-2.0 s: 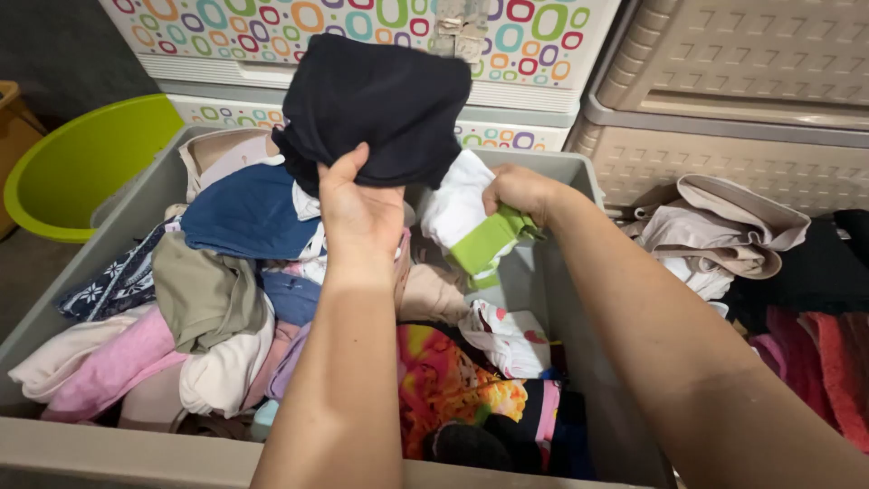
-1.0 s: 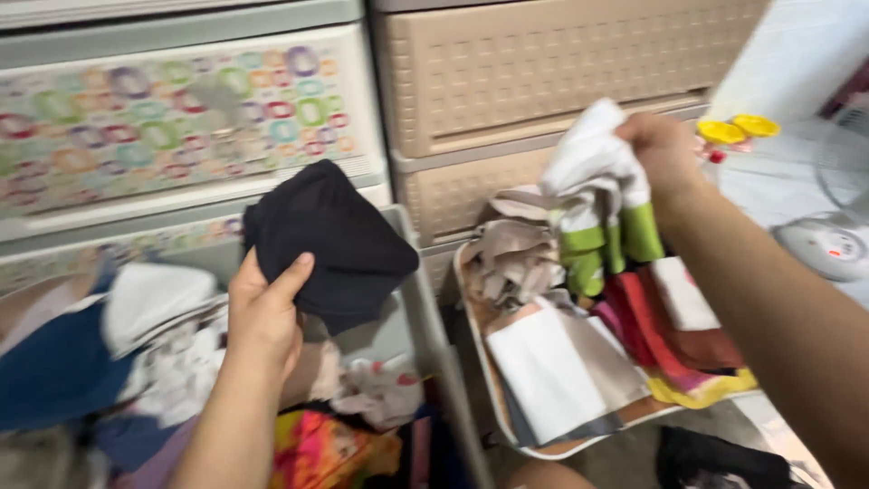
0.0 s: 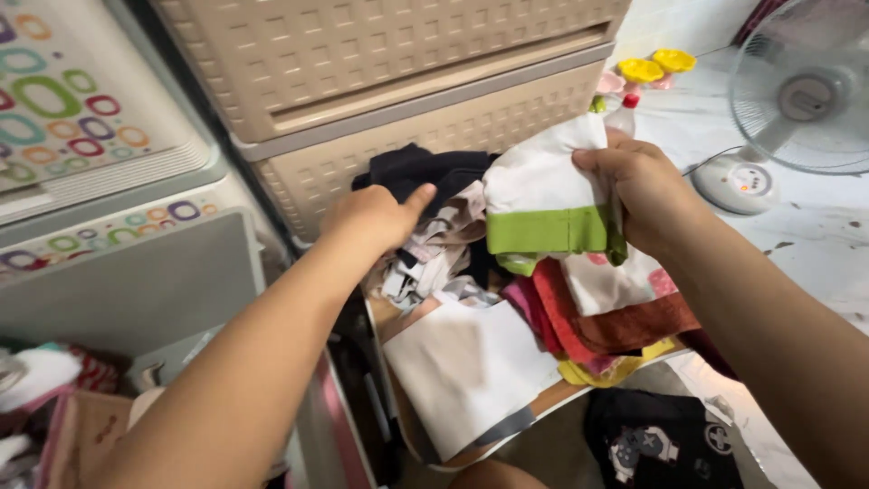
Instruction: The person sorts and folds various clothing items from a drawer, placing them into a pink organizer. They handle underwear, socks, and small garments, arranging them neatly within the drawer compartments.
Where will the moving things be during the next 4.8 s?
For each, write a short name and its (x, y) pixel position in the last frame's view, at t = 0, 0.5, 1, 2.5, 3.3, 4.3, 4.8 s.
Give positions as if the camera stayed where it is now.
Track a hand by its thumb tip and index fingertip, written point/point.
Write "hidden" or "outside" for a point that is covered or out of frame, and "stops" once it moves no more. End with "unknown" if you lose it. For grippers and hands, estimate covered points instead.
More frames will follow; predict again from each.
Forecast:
white and green folded garment: (550, 197) (509, 238) (442, 304) (334, 284) (355, 279) (414, 261) (479, 311)
white and grey folded cloth stack: (468, 369) (468, 369) (468, 369) (646, 145) (595, 166) stops
left hand: (432, 189)/(385, 223) (252, 290)/(266, 284) (421, 289)/(424, 287) (294, 244)/(318, 231) (306, 261)/(335, 246) (374, 259)/(391, 233) (113, 204)/(85, 171)
right hand: (579, 156)/(562, 144) (530, 193)/(513, 175) (469, 238)/(445, 255) (716, 180)/(689, 170) (610, 183)/(630, 153) (530, 161)/(516, 132) (481, 288)/(483, 243)

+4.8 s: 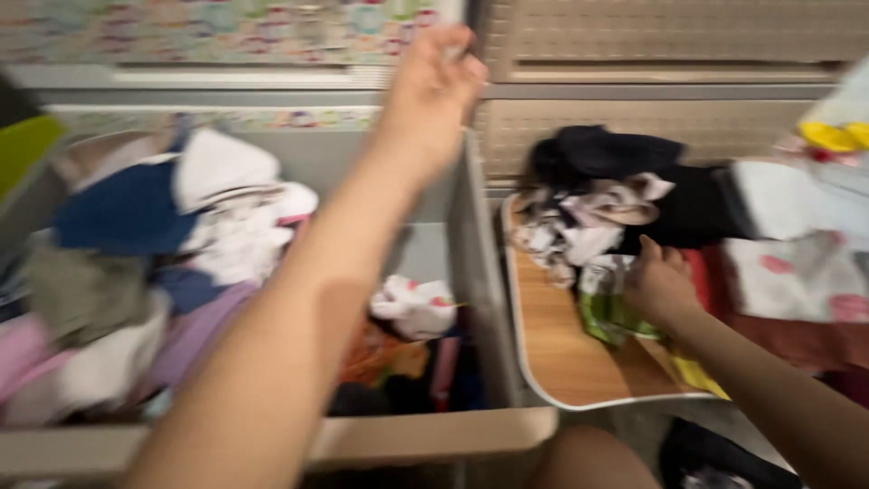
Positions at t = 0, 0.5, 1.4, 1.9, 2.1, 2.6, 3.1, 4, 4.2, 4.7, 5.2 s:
beige folded camisole: (365, 261) (365, 261) (383, 194) (347, 179) (338, 176) (348, 184) (355, 148) (354, 149) (356, 152) (363, 157) (353, 155)
white strawberry-print cloth: (414, 306) (414, 306) (414, 306) (430, 288) (425, 247) (623, 119) (776, 272) hidden hidden hidden hidden
black socks with pink stripe: (373, 398) (373, 398) (373, 398) (373, 398) (373, 398) (373, 398) (373, 398) (373, 398) (373, 398) (392, 370) (442, 389)
left hand: (470, 82)/(461, 54) (298, 160)/(300, 148) (372, 190)/(376, 185) (337, 190)/(333, 159) (328, 192)/(301, 148) (326, 194)/(351, 172) (336, 145)/(342, 116) (335, 154)/(331, 124) (336, 157)/(334, 124) (338, 161)/(335, 131) (329, 163)/(325, 134)
right hand: (628, 276)/(646, 238) (429, 214)/(431, 205) (406, 167)/(397, 178) (452, 307)/(438, 293) (451, 227)/(458, 210) (674, 119)/(672, 114) (797, 298)/outside (405, 378)/(392, 360) (416, 318)/(415, 315) (410, 381)/(385, 375) (442, 417)/(443, 378)

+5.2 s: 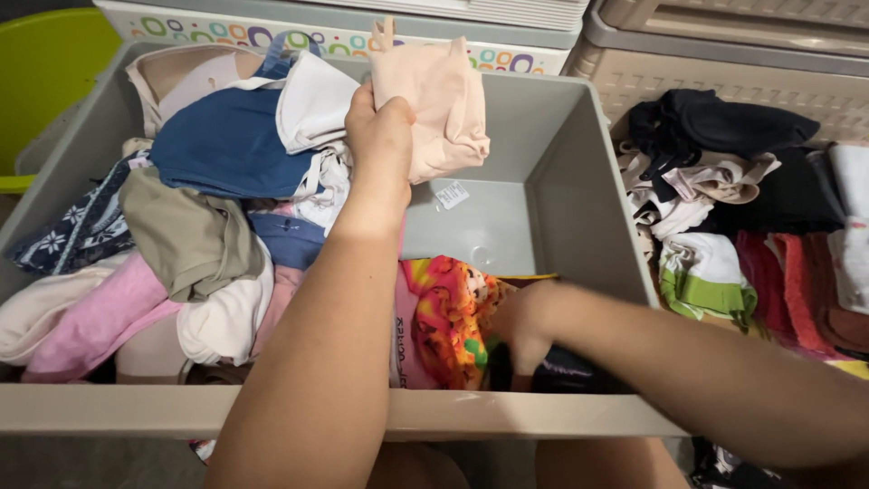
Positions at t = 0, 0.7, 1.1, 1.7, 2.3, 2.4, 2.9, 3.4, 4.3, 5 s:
beige folded camisole: (432, 106) (424, 110) (494, 122) (509, 152) (537, 180) (549, 182) (680, 165) (729, 249) stops
black socks with pink stripe: (543, 367) (521, 240) (724, 220) (636, 247) (663, 251) stops
orange and pink printed garment: (455, 321) (455, 321) (455, 321) (455, 321) (455, 321) (455, 321) (455, 321) (455, 321) (474, 309) (544, 182)
left hand: (403, 113)/(394, 78) (398, 116)/(388, 81) (460, 121)/(457, 92) (484, 149)/(478, 125) (514, 175)/(502, 154) (532, 181)/(518, 156) (571, 202)/(574, 172) (473, 305)/(461, 273) (456, 192)/(466, 193) (443, 43)/(518, 81)
right hand: (515, 389)/(503, 349) (515, 214)/(486, 196) (715, 186)/(703, 193) (649, 209)/(673, 212) (639, 179)/(660, 162) (591, 195)/(627, 166) (706, 190)/(695, 188) (736, 239)/(769, 221) (489, 317)/(499, 259) (572, 101)/(547, 95)

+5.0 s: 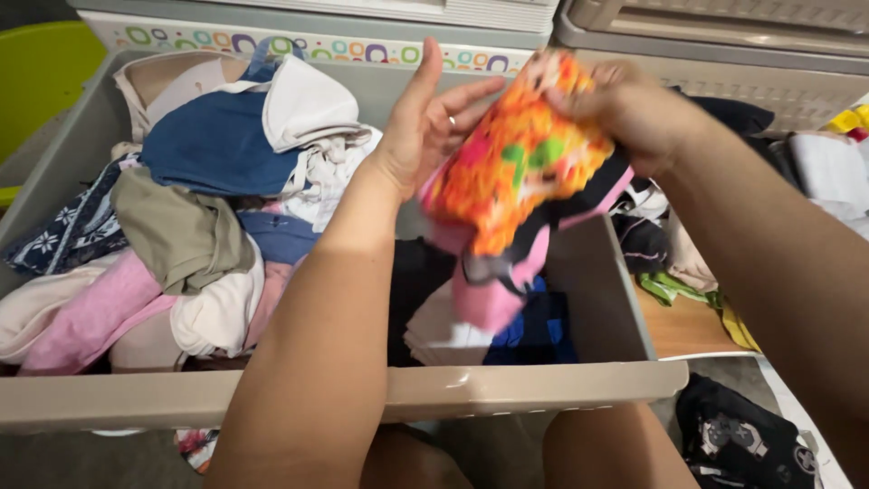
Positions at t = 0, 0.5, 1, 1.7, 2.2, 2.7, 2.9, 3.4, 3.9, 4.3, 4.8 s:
orange and pink printed garment: (523, 177) (584, 131) (590, 22) (539, 116) (611, 68) outside (759, 318) (652, 311) (710, 308) stops
black folded garment: (414, 292) (414, 292) (414, 292) (414, 292) (414, 292) (414, 292) (414, 292) (414, 292) (414, 292) (403, 296) (419, 210)
plain white cloth: (445, 330) (445, 330) (445, 330) (445, 330) (445, 330) (445, 330) (445, 330) (445, 330) (445, 330) (452, 329) (463, 269)
left hand: (424, 50)/(499, 87) (490, 193)/(503, 101) (527, 141)/(517, 99) (469, 87)/(520, 90) (478, 62)/(526, 52) (740, 160)/(726, 121) (637, 288)/(617, 250) (611, 178)/(603, 162) (412, 202)/(421, 195) (410, 167)/(420, 152) (399, 125)/(408, 115)
right hand: (550, 102)/(526, 99) (647, 9)/(671, 18) outside (500, 78)/(514, 84) (536, 129)/(591, 61) (783, 256)/(726, 220) (739, 307)/(716, 301) (597, 339)/(594, 296) (653, 259)/(645, 249) (415, 290)/(440, 276) (445, 201)/(439, 198)

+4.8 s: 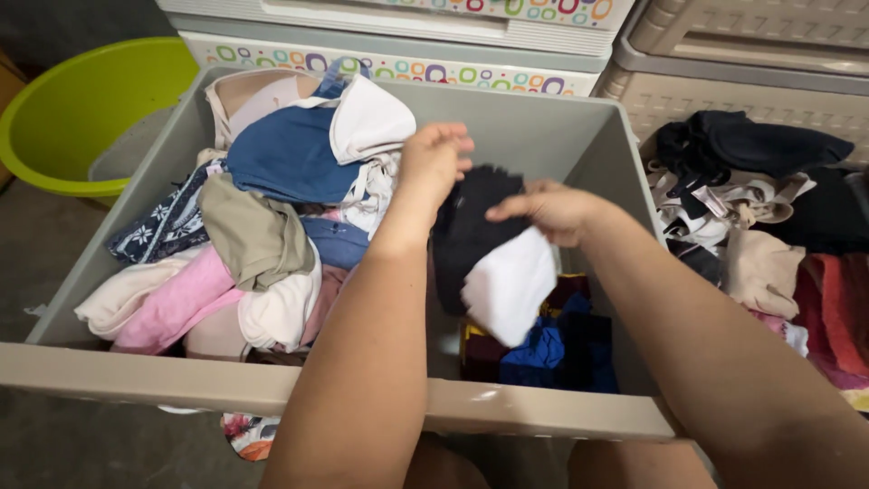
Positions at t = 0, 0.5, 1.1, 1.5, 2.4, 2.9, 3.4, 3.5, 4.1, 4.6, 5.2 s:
black folded garment: (475, 224) (502, 195) (524, 156) (518, 138) (511, 137) (494, 109) (855, 120) outside (780, 309) stops
plain white cloth: (512, 283) (514, 311) (514, 311) (514, 311) (514, 311) (514, 311) (514, 311) (514, 311) (520, 304) (528, 244) outside
left hand: (452, 139)/(460, 129) (489, 145)/(502, 167) (498, 150)/(495, 132) (456, 127)/(469, 130) (441, 117)/(457, 141) (438, 93)/(467, 94) (490, 160)/(483, 168) (486, 167)/(477, 175) (507, 279)/(484, 276) (523, 232)/(531, 218) (543, 215)/(537, 205)
right hand: (495, 214)/(488, 210) (532, 166)/(509, 164) (514, 154)/(495, 147) (577, 101)/(518, 116) (525, 158)/(511, 140) (527, 135)/(502, 126) (827, 117)/(772, 120) outside/(862, 167) (754, 237)/(787, 194) (546, 248)/(548, 241) outside

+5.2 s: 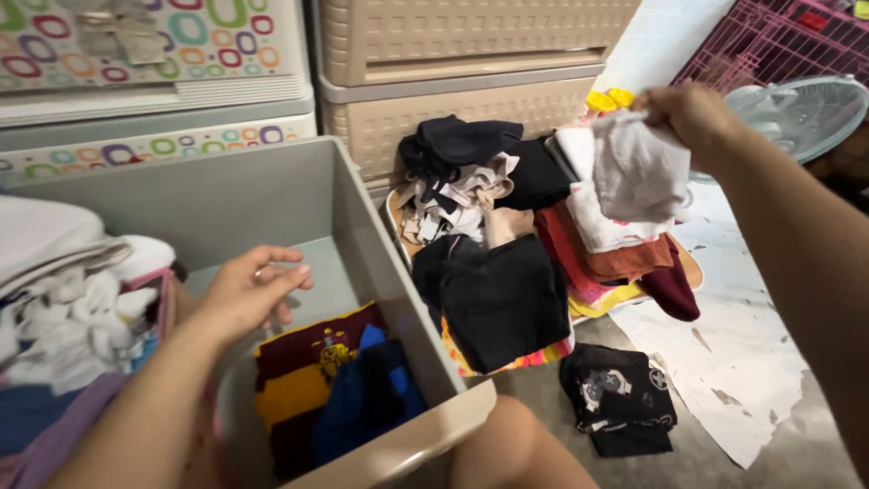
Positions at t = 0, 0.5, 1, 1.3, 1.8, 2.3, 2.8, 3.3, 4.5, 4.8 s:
plain white cloth: (638, 166) (614, 203) stops
blue and navy garment: (369, 394) (369, 394) (357, 412) (347, 368) (324, 247) (442, 225) (515, 304) (503, 299) (497, 332) (497, 332)
maroon and yellow striped scarf: (310, 380) (310, 380) (310, 380) (310, 380) (310, 380) (310, 380) (310, 380) (318, 368) (513, 270) (489, 262)
left hand: (301, 271)/(300, 260) (317, 340)/(289, 318) (300, 363)/(294, 352) (292, 324)/(282, 311) (293, 240)/(305, 227) (421, 233)/(412, 194) (409, 222)/(395, 219) (307, 363)/(244, 342) (259, 261)/(240, 242) (47, 390)/(24, 359)
right hand: (645, 115)/(628, 118) (626, 146)/(643, 120) (390, 418)/(337, 387) (370, 376)/(363, 361) (332, 212)/(331, 191) (455, 186)/(440, 181) (502, 280)/(476, 264) (483, 301)/(469, 255) (488, 291)/(486, 242) (455, 297)/(447, 251)

